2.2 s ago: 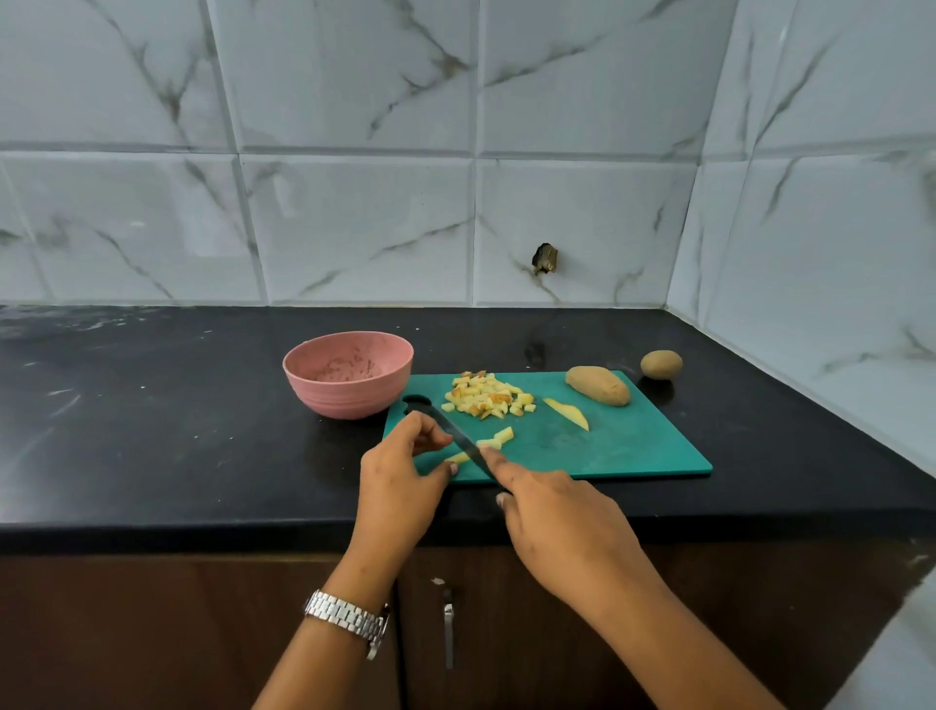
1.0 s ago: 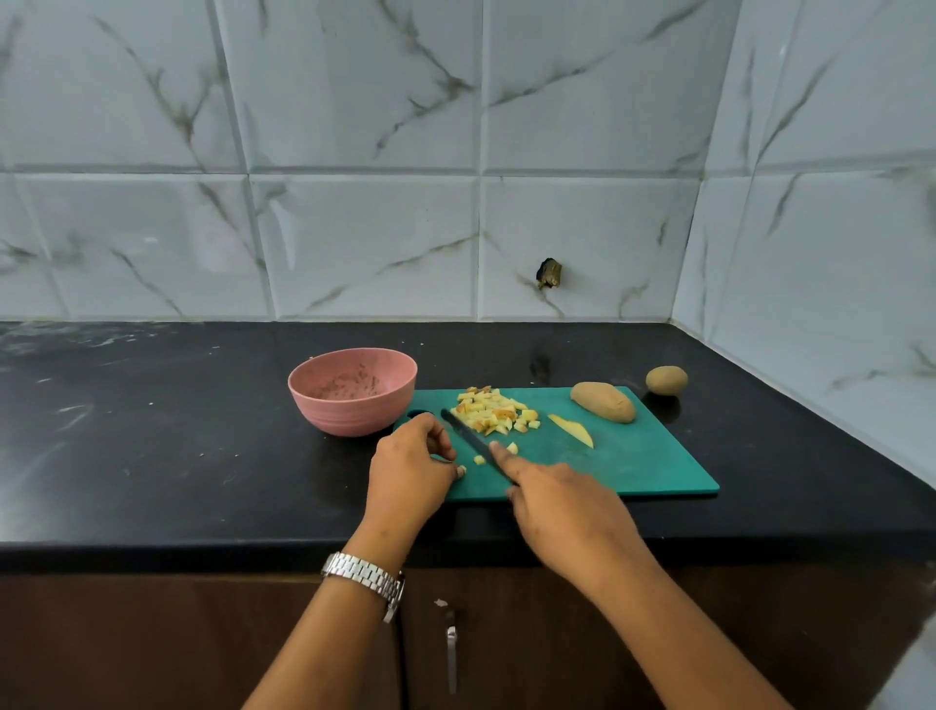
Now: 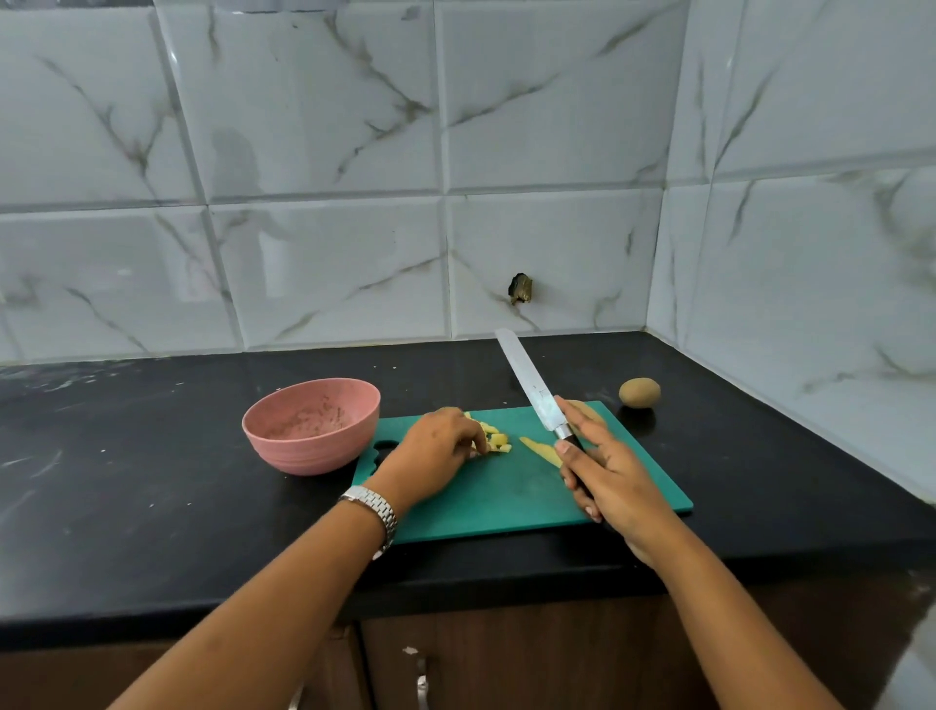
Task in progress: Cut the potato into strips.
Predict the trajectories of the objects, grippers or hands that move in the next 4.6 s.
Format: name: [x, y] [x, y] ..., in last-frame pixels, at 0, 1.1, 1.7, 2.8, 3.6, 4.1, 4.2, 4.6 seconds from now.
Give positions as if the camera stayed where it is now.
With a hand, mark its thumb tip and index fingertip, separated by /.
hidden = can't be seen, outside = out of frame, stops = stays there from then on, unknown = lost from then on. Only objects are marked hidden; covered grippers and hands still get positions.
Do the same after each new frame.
kitchen knife with black handle: [546, 407] [591, 394] [598, 397] [544, 418] [465, 465] [493, 464] [495, 464] [512, 460]
potato wedge with skin: [543, 451] [543, 451] [546, 464] [445, 498] [428, 495] [428, 493] [434, 497] [436, 495]
pile of diced potato: [490, 436] [497, 442] [462, 439] [462, 439] [462, 439] [466, 436] [467, 434] [474, 428]
left hand: [466, 446]/[484, 449] [497, 428]/[507, 424] [543, 445]/[550, 442] [425, 477]/[452, 486] [445, 490]/[434, 478] [442, 486]/[436, 473] [430, 465]/[433, 456] [454, 388]/[448, 390]
right hand: [555, 440]/[554, 391] [591, 422]/[599, 379] [591, 422]/[604, 380] [552, 442]/[545, 399] [491, 476]/[467, 435] [517, 471]/[494, 436] [520, 472]/[496, 438] [542, 465]/[516, 436]

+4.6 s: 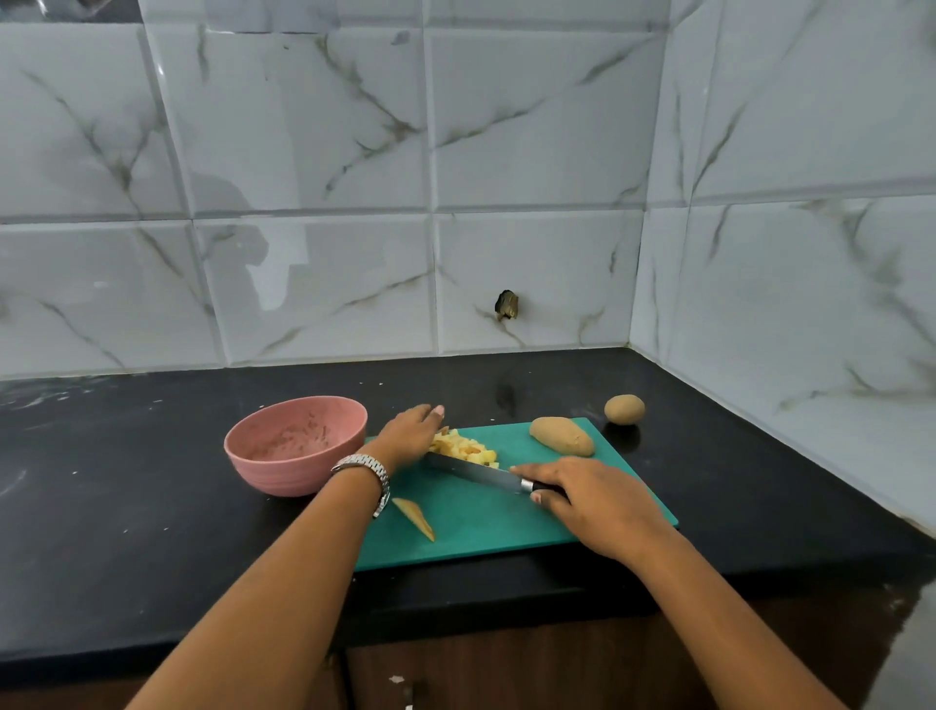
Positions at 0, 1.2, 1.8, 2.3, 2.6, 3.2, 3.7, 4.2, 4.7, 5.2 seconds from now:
kitchen knife with black handle: [500, 479] [538, 465] [524, 464] [499, 485] [473, 460] [466, 499] [447, 486] [445, 484] [479, 488] [513, 481]
potato wedge with skin: [414, 517] [414, 517] [414, 517] [434, 519] [440, 502] [443, 494] [447, 495] [444, 492] stops
pile of diced potato: [462, 448] [500, 438] [500, 439] [494, 450] stops
left hand: [442, 406]/[436, 407] [487, 379]/[514, 412] [452, 459]/[473, 447] [440, 504]/[441, 491] [438, 488]/[433, 475] [439, 489]/[444, 474] [440, 486]/[443, 467] [430, 479]/[440, 467] [454, 491]/[434, 473] [430, 473]/[436, 445]
right hand: [530, 484]/[504, 455] [573, 468]/[548, 447] [558, 466]/[532, 443] [527, 485]/[509, 455] [496, 468]/[477, 451] [479, 511]/[477, 490] [472, 544]/[463, 468] [472, 541]/[461, 472] [491, 513]/[485, 470] [520, 502]/[507, 460]

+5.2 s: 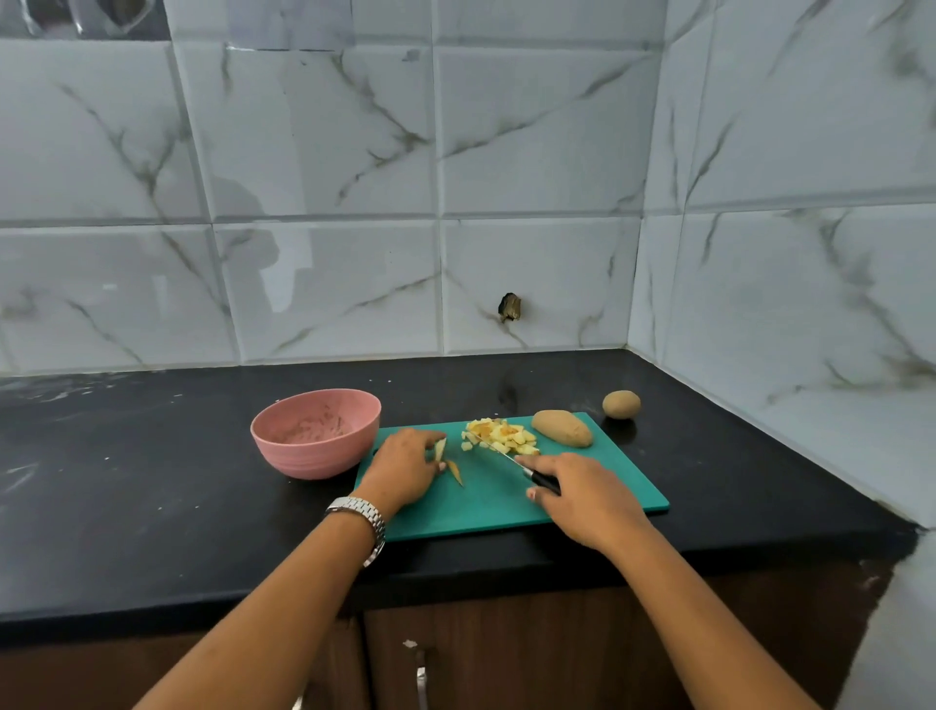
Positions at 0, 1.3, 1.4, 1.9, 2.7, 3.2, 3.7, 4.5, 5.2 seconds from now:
kitchen knife with black handle: [518, 464] [522, 466] [517, 474] [490, 481] [475, 479] [463, 472] [486, 481] [500, 474] [477, 472]
potato wedge with skin: [453, 470] [457, 470] [464, 468] [460, 466] [465, 467] [464, 465] [473, 464] hidden hidden
short potato strip: [440, 449] hidden hidden hidden [441, 442] [437, 442] [429, 443] [452, 445] [464, 477]
left hand: [440, 459]/[445, 433] [454, 459]/[463, 457] [462, 457]/[463, 454] [464, 455]/[465, 451] [452, 461]/[455, 460] [445, 461]/[450, 457] [423, 459]/[442, 445] [427, 437]/[425, 420] [446, 475]/[438, 460]
right hand: [524, 482]/[512, 445] [541, 483]/[528, 447] [533, 490]/[519, 451] [522, 508]/[499, 452] [513, 527]/[492, 451] [502, 525]/[479, 450] [516, 507]/[500, 450] [523, 493]/[512, 445] [518, 524]/[492, 451]

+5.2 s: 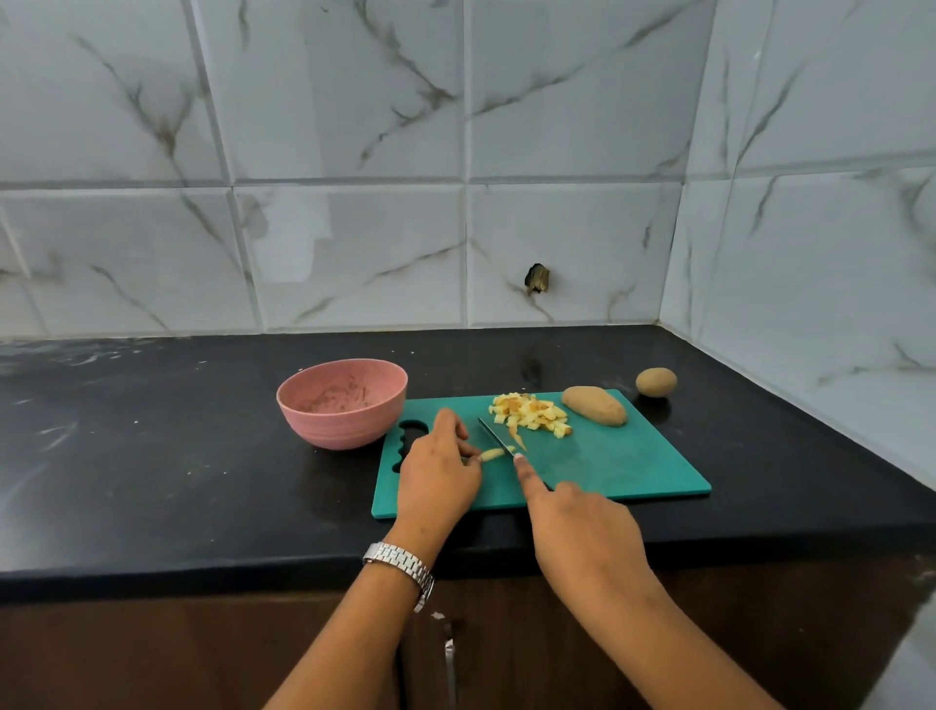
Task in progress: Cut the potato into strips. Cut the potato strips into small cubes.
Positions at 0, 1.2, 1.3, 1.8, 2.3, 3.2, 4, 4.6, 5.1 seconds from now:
kitchen knife with black handle: [507, 449] [487, 451] [491, 444] [483, 450] [477, 458] [524, 462] [571, 443] [632, 380] [663, 377]
left hand: [474, 451]/[466, 437] [474, 450]/[461, 431] [467, 453]/[455, 434] [450, 456]/[447, 437] [454, 458]/[443, 437] [439, 426]/[447, 407] [482, 436]/[475, 422] [530, 418]/[527, 400] [596, 411]/[616, 390]
right hand: [550, 505]/[524, 429] [528, 496]/[500, 422] [532, 490]/[508, 416] [522, 484]/[496, 421] [516, 494]/[487, 430] [544, 478]/[518, 431] [598, 447]/[571, 423] [651, 406]/[644, 372] [674, 407]/[676, 371]

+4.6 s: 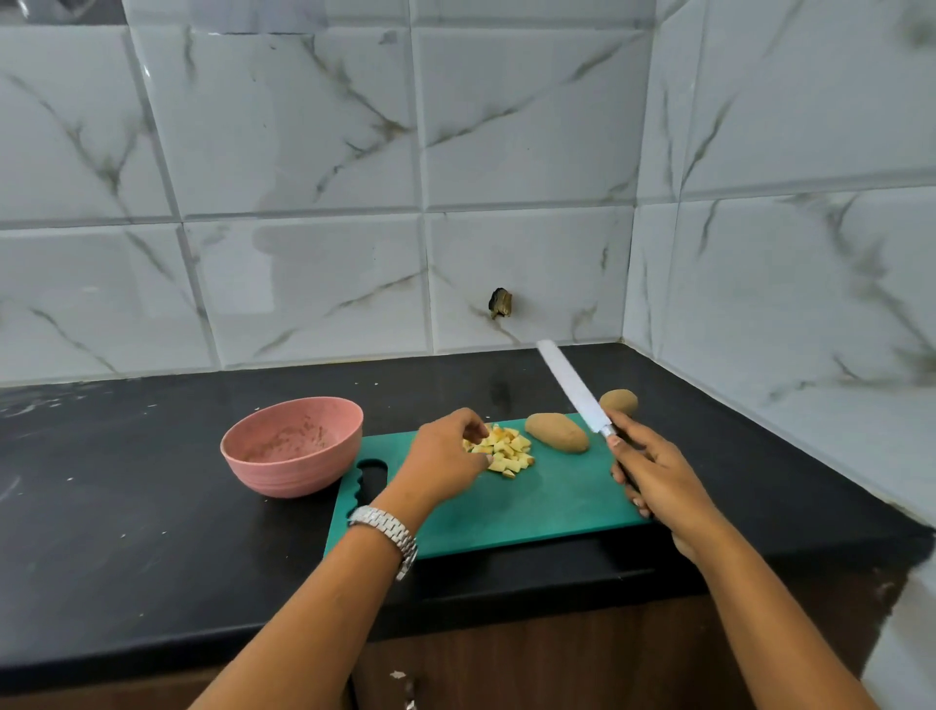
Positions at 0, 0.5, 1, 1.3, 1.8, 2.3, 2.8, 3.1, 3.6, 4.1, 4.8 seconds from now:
kitchen knife with black handle: [589, 407] [619, 402] [630, 402] [572, 420] [445, 446] [468, 439] [510, 442] [526, 444] [551, 448] [546, 481] [562, 492]
pile of diced potato: [502, 449] [502, 449] [502, 449] [502, 449] [502, 449] [502, 442] [537, 443] [554, 445] [578, 442] stops
large oblong potato: [557, 432] [565, 434] [530, 397] [418, 481] [421, 472] [428, 473] [435, 485] [444, 488] [474, 469] [515, 443] [515, 443]
left hand: [490, 452]/[487, 433] [559, 438]/[578, 415] [514, 411]/[533, 376] [399, 479]/[439, 455] [402, 483]/[437, 448] [421, 485]/[440, 440] [416, 482]/[449, 441] [413, 483]/[450, 441] [489, 413]/[505, 401] [489, 412]/[504, 416] [534, 398]/[533, 402]
right hand: [609, 433]/[600, 398] [631, 432]/[632, 396] [637, 432]/[637, 398] [593, 444]/[581, 426] [461, 470]/[456, 456] [469, 469]/[472, 457] [509, 477]/[514, 470] [534, 475]/[533, 466] [568, 473]/[558, 452] [555, 496]/[543, 456] [574, 509]/[559, 461]

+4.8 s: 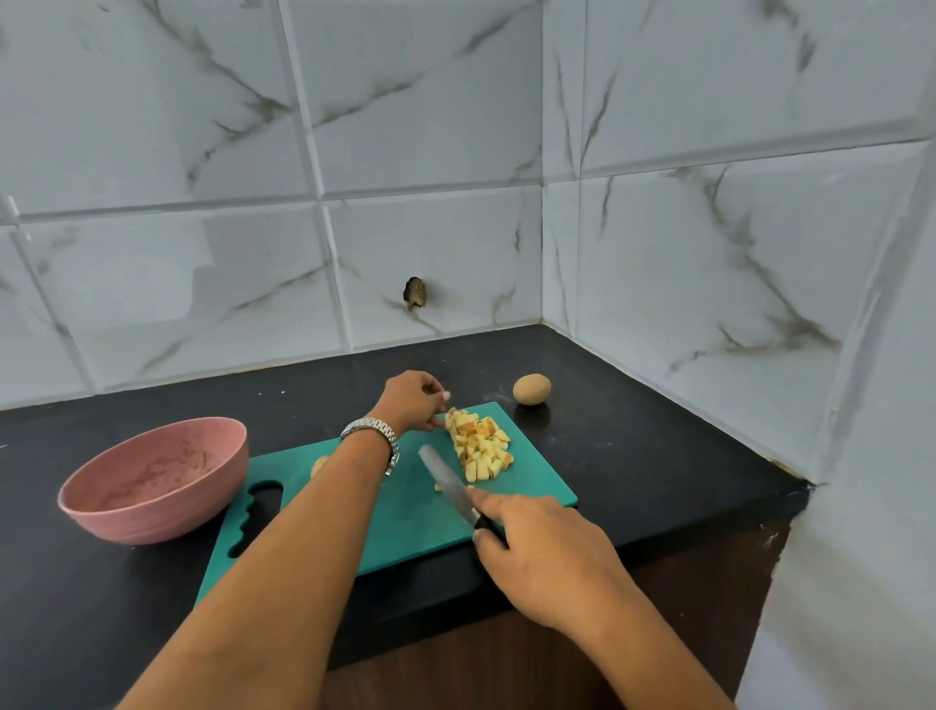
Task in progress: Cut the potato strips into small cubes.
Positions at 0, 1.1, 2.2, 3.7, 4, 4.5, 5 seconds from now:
kitchen knife with black handle: [459, 498] [469, 468] [359, 491] [387, 484] [353, 490] [343, 477] [331, 471]
large oblong potato: [322, 468] [322, 468] [236, 571] [202, 599] [204, 578] [202, 586] [204, 607]
left hand: [445, 393]/[444, 397] [415, 411]/[438, 400] [347, 497]/[341, 457] [341, 501]/[336, 456] stops
right hand: [470, 515]/[457, 464] [479, 486]/[467, 449] [366, 521]/[366, 466] [387, 506]/[393, 463] [362, 517]/[358, 458] [382, 549]/[356, 460] [385, 560]/[349, 457]

